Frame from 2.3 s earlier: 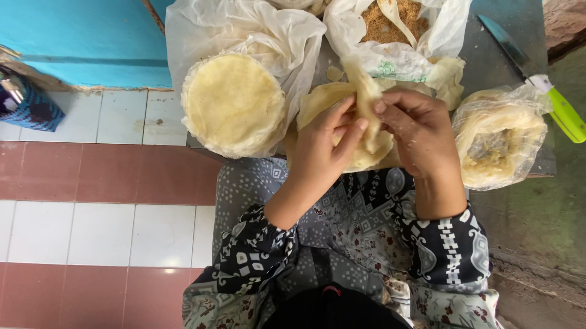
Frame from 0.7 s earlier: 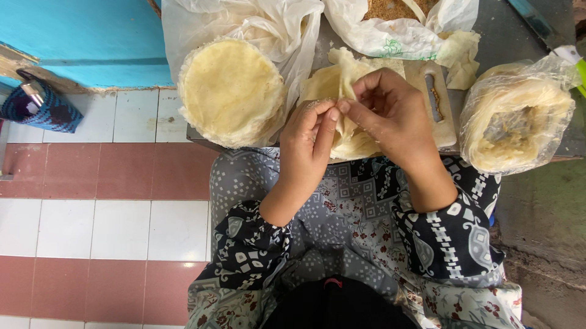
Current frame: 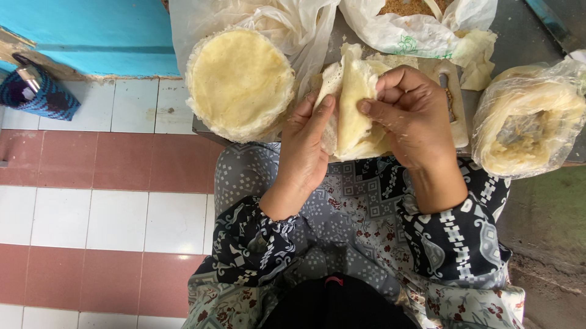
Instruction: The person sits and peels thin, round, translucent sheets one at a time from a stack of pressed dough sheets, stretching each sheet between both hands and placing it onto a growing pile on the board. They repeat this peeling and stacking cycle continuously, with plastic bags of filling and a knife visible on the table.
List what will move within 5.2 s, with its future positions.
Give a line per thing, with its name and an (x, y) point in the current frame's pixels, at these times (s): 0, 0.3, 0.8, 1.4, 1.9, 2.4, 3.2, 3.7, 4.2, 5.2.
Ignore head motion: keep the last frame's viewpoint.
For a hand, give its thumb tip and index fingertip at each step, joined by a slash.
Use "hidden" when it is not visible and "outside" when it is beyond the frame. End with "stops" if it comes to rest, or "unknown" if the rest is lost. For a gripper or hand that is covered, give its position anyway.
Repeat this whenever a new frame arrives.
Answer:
thin round dough sheet: (331, 102) (332, 103) (242, 92) (235, 87) (209, 13) (235, 67) (240, 83) stops
thin round dough sheet: hidden hidden hidden hidden hidden hidden hidden (355, 103) (350, 102) (353, 129)
small bunch of stuck-together dough sheets: (357, 102) (387, 90) (457, 60) (361, 95) (361, 95) (361, 95) (385, 65) (369, 96) (362, 96) (368, 122)
left hand: (328, 100)/(335, 82) (308, 96)/(316, 79) (210, 71)/(226, 58) (231, 61)/(253, 47) (205, 56)/(206, 42) (239, 119)/(240, 108) (333, 123)/(338, 109) (336, 133)/(344, 134) (337, 143)/(340, 138) (335, 141)/(336, 135)
right hand: (364, 104)/(372, 90) (417, 81)/(421, 63) (526, 41)/(507, 31) (282, 78)/(258, 34) (271, 39)/(263, 33) (284, 91)/(270, 84) (384, 107)/(388, 97) (369, 126)/(362, 116) (351, 137)/(355, 126) (375, 121)/(379, 109)

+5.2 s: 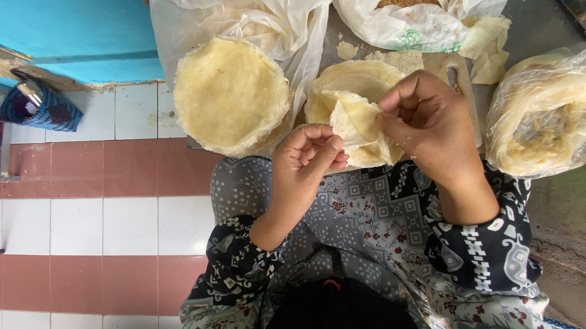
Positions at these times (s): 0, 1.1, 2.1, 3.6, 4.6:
thin round dough sheet: (353, 130) (345, 138) (325, 123) (182, 18) (227, 94)
small bunch of stuck-together dough sheets: (368, 123) (365, 136) (388, 111) (333, 84) (360, 79)
left hand: (335, 144)/(335, 136) (340, 129)/(344, 115) (288, 132)/(295, 117) (159, 64)/(157, 48) (280, 179)/(278, 160)
right hand: (376, 120)/(379, 108) (370, 137)/(366, 127) (419, 109)/(420, 91) unknown

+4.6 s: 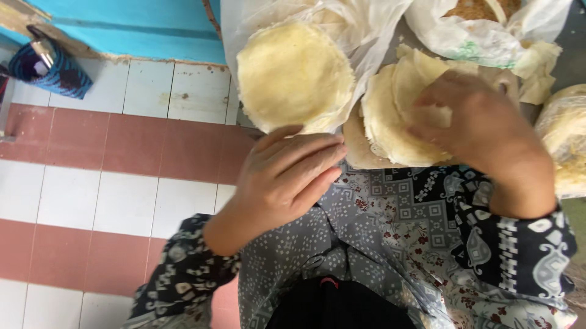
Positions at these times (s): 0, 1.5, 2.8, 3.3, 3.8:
small bunch of stuck-together dough sheets: (423, 87) (401, 107) (410, 112) (410, 124) (408, 134)
left hand: (335, 171)/(340, 152) (350, 120)/(358, 96) (376, 149)/(379, 135) (364, 139)/(369, 133) (361, 139)/(368, 120)
right hand: (416, 112)/(423, 98) (404, 152)/(404, 141) (389, 143)/(401, 126) (435, 123)/(443, 123) (418, 122)/(408, 111)

